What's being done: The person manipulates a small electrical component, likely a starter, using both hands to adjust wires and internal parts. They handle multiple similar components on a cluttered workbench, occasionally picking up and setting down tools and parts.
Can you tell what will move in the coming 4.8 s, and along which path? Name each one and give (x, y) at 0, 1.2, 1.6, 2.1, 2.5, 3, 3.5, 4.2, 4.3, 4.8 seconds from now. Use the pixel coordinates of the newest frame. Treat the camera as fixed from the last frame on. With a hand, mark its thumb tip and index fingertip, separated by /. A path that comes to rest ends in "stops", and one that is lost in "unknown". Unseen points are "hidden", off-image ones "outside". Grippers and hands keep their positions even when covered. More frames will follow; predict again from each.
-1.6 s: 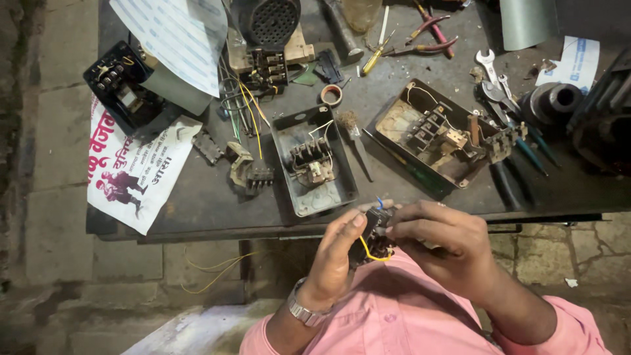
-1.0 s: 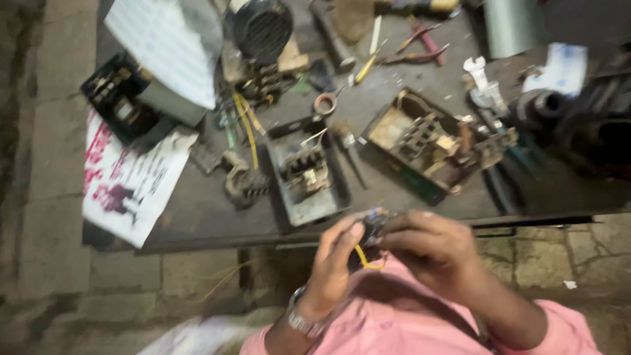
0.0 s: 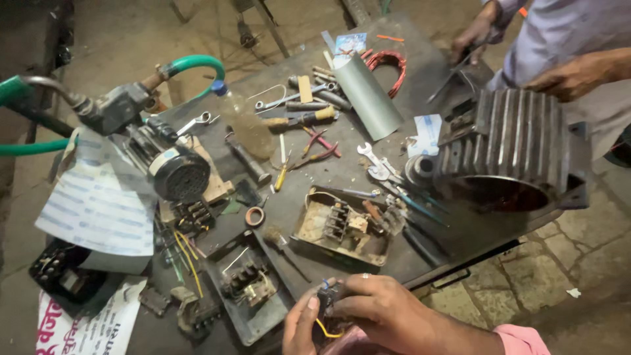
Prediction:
black starter contactor with yellow wire: (330, 308) (395, 251) (395, 244) (400, 247) (400, 245) (406, 238) (404, 240) (398, 236) (393, 237) (340, 273)
left hand: (311, 299)/(332, 284) (368, 255)/(372, 242) (376, 256)/(376, 237) (378, 254)/(377, 236) (382, 248)/(380, 231) (384, 243)/(381, 227) (389, 240)/(385, 224) (391, 234)/(387, 219) (387, 233)/(384, 219) (334, 273)/(335, 255)
right hand: (356, 326)/(335, 310) (430, 245)/(422, 227) (439, 252)/(426, 233) (438, 250)/(426, 235) (433, 245)/(422, 231) (435, 243)/(428, 226) (428, 246)/(420, 231) (420, 242)/(408, 230) (415, 245)/(405, 234) (362, 280)/(350, 268)

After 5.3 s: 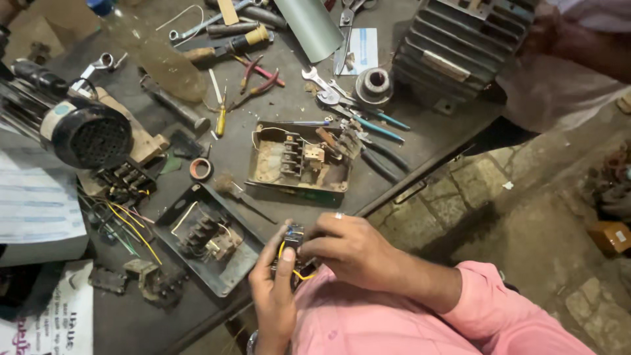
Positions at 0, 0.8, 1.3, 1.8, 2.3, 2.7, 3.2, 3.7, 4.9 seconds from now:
black starter contactor with yellow wire: (295, 252) (301, 245) (303, 256) (300, 257) (326, 265) (310, 249) (310, 257) (321, 260) (327, 236)
left hand: (287, 253)/(289, 229) (290, 244)/(295, 222) (294, 251)/(296, 227) (279, 257)/(288, 232) (293, 261)/(313, 227) (288, 260)/(295, 238) (320, 273)/(307, 232) (304, 254)/(306, 230) (319, 235)/(308, 212)
right hand: (318, 261)/(304, 254) (321, 259)/(311, 251) (321, 267)/(310, 257) (326, 249)/(317, 244) (335, 250)/(320, 242) (326, 255)/(309, 241) (323, 265)/(316, 253) (335, 259)/(334, 248) (344, 245)/(342, 227)

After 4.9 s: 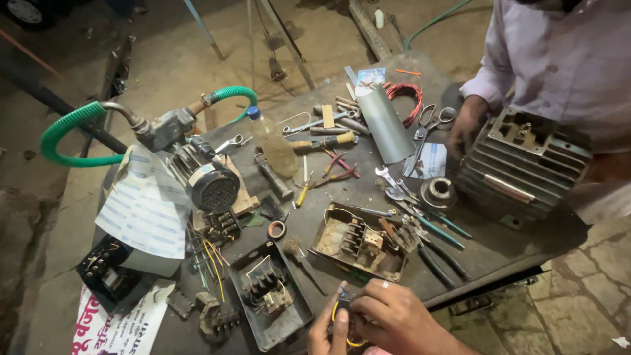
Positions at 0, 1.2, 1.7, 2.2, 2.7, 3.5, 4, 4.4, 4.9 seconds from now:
black starter contactor with yellow wire: (347, 316) (396, 274) (411, 275) (411, 275) (403, 282) (366, 299) (356, 308) (346, 305) (356, 299)
left hand: (342, 314)/(340, 288) (389, 279)/(377, 256) (403, 278)/(389, 255) (402, 279)/(391, 257) (395, 286)/(384, 261) (344, 301)/(353, 265) (340, 303)/(361, 275) (345, 279)/(354, 277) (337, 299)/(355, 271)
right hand: (358, 328)/(360, 309) (409, 268)/(416, 254) (428, 273)/(439, 259) (430, 278)/(435, 261) (421, 285)/(426, 269) (391, 300)/(401, 294) (382, 322)/(383, 308) (370, 309)/(380, 310) (376, 310)/(381, 303)

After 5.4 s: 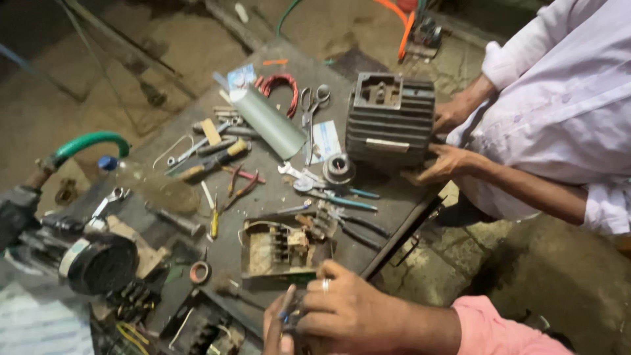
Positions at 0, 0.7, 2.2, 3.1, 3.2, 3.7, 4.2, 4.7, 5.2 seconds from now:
black starter contactor with yellow wire: (293, 328) (287, 330) (280, 324) (278, 335) (278, 333) (276, 341) (270, 353) outside (270, 352)
left hand: (282, 334)/(289, 296) (272, 310)/(287, 288) (266, 324)/(277, 293) (270, 344)/(273, 300) (271, 343)/(275, 302) (270, 350)/(273, 307) outside/(269, 312) outside/(246, 320) outside/(262, 311)
right hand: (319, 338)/(309, 326) (300, 346)/(299, 335) (296, 342)/(293, 331) (289, 348)/(288, 340) (296, 350)/(293, 340) outside/(284, 346) outside/(272, 349) (400, 225)/(401, 207) (456, 193)/(459, 174)

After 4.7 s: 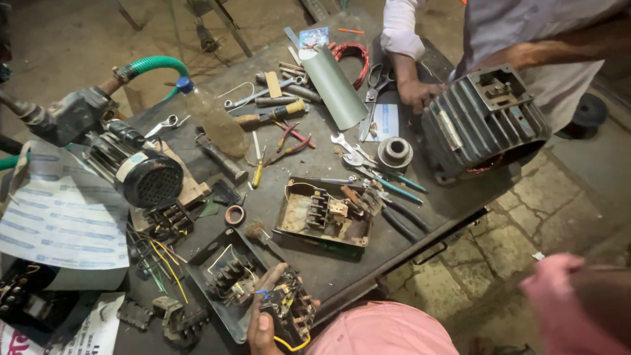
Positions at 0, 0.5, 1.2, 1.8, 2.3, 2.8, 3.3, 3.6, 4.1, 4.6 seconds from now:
black starter contactor with yellow wire: (287, 312) (290, 306) (292, 297) (275, 299) (290, 297) (301, 299) (274, 329) (275, 329) (276, 324) (264, 342)
left hand: (261, 311)/(280, 269) (270, 306)/(288, 268) (300, 291)/(299, 270) (291, 272)/(287, 255) (293, 271)/(290, 255) (266, 303)/(293, 269) (244, 322)/(273, 288) (253, 319)/(273, 286) (264, 324)/(261, 294) outside/(241, 331)
right hand: (481, 216)/(491, 198) (548, 201)/(561, 181) (548, 199)/(559, 180) (554, 216)/(564, 196) (527, 215)/(535, 197) (349, 270)/(343, 255) (292, 316)/(272, 310) (288, 323)/(271, 313) (289, 321)/(296, 313) (278, 333)/(279, 323)

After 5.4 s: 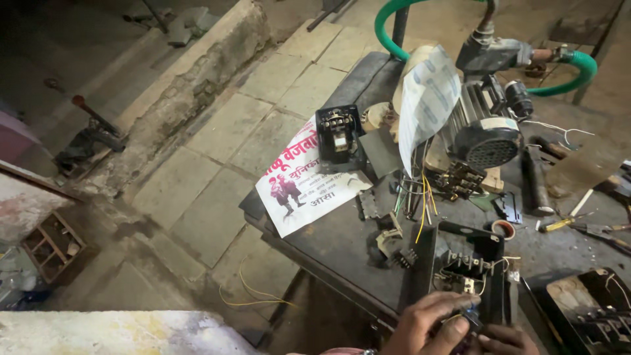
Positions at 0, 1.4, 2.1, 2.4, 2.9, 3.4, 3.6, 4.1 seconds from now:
black starter contactor with yellow wire: (466, 327) (471, 323) (472, 320) (472, 314) (472, 315) (476, 308) (478, 309) (526, 317)
left hand: (461, 321)/(471, 298) (468, 313)/(478, 291) (465, 306)/(476, 285) (467, 309)/(475, 279) (470, 302)/(482, 280) (474, 295)/(485, 278) (479, 296)/(491, 277) (524, 307)/(530, 286)
right hand: (465, 347)/(471, 334) (468, 338)/(483, 328) (476, 322)/(489, 315) (474, 318)/(488, 315) (476, 323)/(489, 317) (477, 321)/(486, 313) (480, 319)/(493, 312) (535, 336)/(554, 326)

